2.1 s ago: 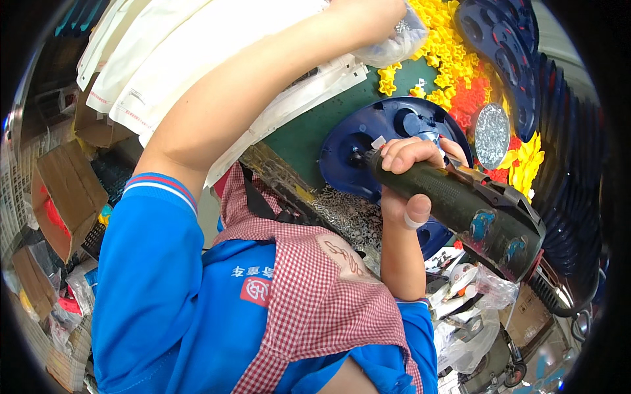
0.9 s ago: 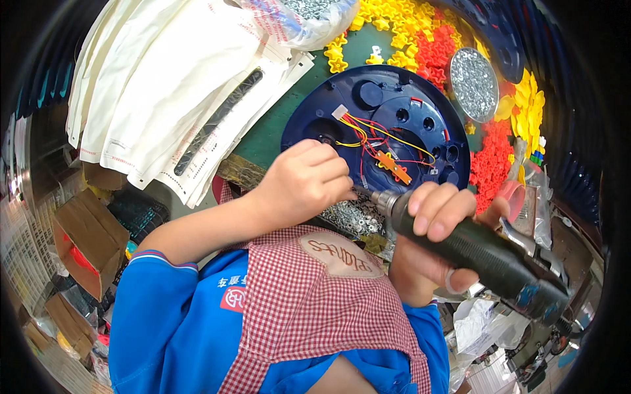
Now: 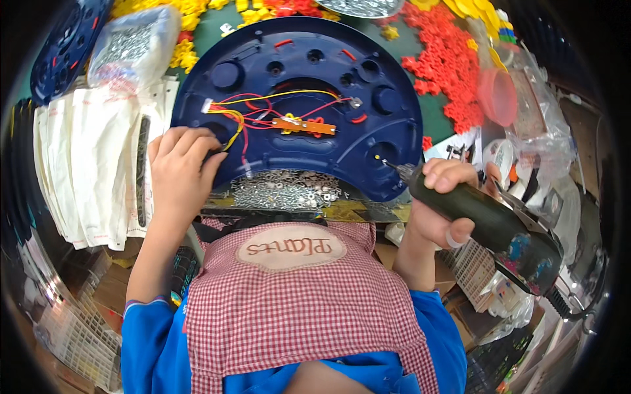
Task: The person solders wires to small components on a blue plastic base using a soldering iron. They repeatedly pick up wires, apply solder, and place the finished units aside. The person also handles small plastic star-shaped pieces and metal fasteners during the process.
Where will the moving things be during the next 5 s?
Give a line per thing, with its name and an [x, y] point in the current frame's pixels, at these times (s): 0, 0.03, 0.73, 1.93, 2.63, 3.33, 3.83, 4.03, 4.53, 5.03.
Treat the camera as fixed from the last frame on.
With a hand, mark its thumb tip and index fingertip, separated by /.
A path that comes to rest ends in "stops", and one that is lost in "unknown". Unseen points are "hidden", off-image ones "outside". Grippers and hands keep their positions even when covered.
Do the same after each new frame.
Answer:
dark green electric screwdriver: [483, 222] [481, 222] [468, 209] [528, 65] [528, 77] [525, 124] [524, 130] [524, 132] [524, 135] [519, 130]
red and yellow wire harness with small components: [258, 111] [259, 113] [275, 103] [364, 103] [368, 92] stops
left hand: [217, 153]/[213, 143] [215, 152]/[213, 140] [215, 147]/[216, 134] [373, 72]/[370, 57] [372, 54]/[368, 42] [356, 94]/[377, 67] [360, 89]/[387, 65] [360, 89]/[389, 64] [365, 91]/[390, 67] [360, 33]/[357, 13]
right hand: [470, 246]/[500, 158] [466, 244]/[497, 157] [450, 231]/[481, 141] [527, 64]/[520, 16] [558, 133]/[543, 29] [536, 208]/[538, 59] [534, 211]/[545, 74] [531, 214]/[545, 75] [532, 226]/[554, 85] [532, 193]/[543, 79]

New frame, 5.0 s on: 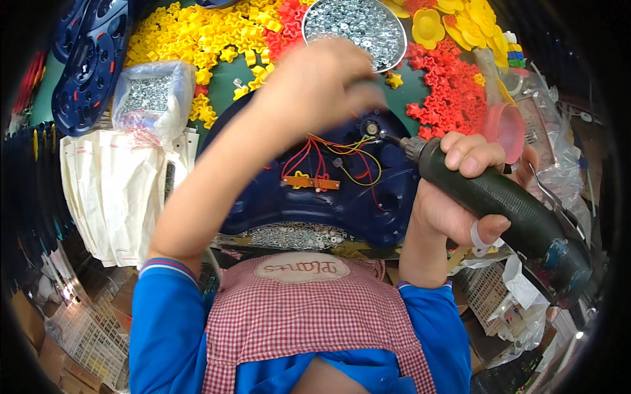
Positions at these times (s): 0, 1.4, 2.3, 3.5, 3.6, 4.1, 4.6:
dark green electric screwdriver: [501, 202] [491, 220] [496, 213] [491, 222] [490, 221] [489, 208] [477, 149]
left hand: [363, 88]/[359, 67] [355, 167]/[354, 153] [346, 163]/[349, 151] [354, 170]/[372, 152] [355, 171]/[374, 148] [353, 164]/[365, 139] [337, 154]/[338, 140]
right hand: [504, 263]/[537, 142] [485, 292]/[525, 145] [494, 281]/[522, 131] [485, 290]/[521, 152] [483, 290]/[520, 151] [487, 272]/[514, 134] [436, 159]/[447, 70]

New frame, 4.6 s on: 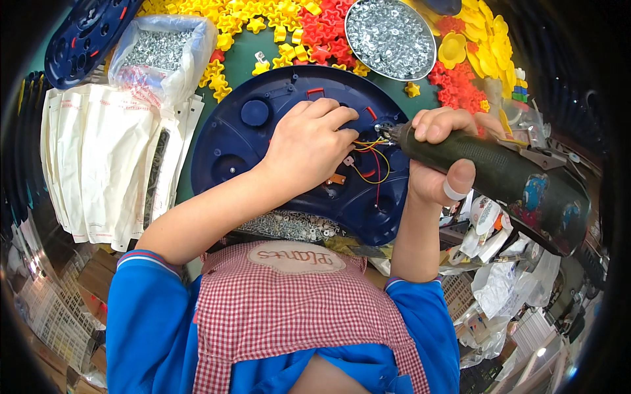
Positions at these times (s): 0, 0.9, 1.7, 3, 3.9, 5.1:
dark green electric screwdriver: [493, 172] [490, 165] [494, 227] stops
red and yellow wire harness with small components: [367, 153] [367, 153] [358, 159] [321, 141] [340, 144] [329, 147]
left hand: [347, 148]/[351, 136] [347, 138]/[351, 132] [340, 145]/[340, 146] [257, 141]/[262, 132] [269, 162]/[287, 149] [289, 116]/[294, 109]
right hand: [466, 176]/[480, 99] [452, 166]/[468, 90] [464, 239]/[489, 251] [348, 110]/[350, 108] [390, 148]/[389, 141] [373, 142]/[367, 131]

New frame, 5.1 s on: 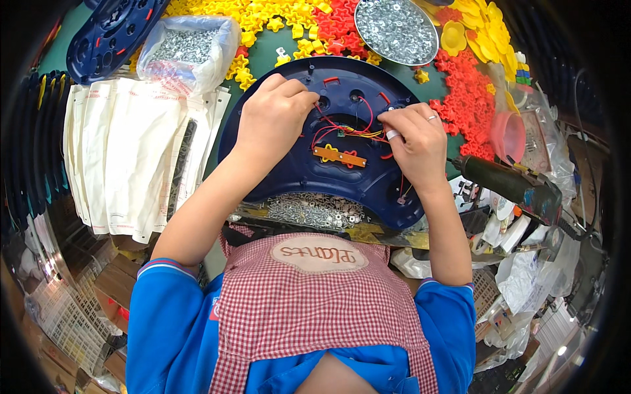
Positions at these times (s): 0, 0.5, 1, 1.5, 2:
blue plastic base: [330, 135] [330, 135] [330, 135] [330, 135] [358, 122]
red and yellow wire harness with small components: [350, 130] [358, 131] [360, 132] [350, 133] [405, 149]
left hand: [311, 104]/[315, 97] [318, 106]/[320, 107] [332, 113]/[355, 95] [315, 119]/[319, 102] [221, 115]/[214, 91]
right hand: [390, 126]/[384, 115] [387, 123]/[384, 111] [389, 122]/[384, 102] [396, 131]/[385, 106] [460, 174]/[468, 157]

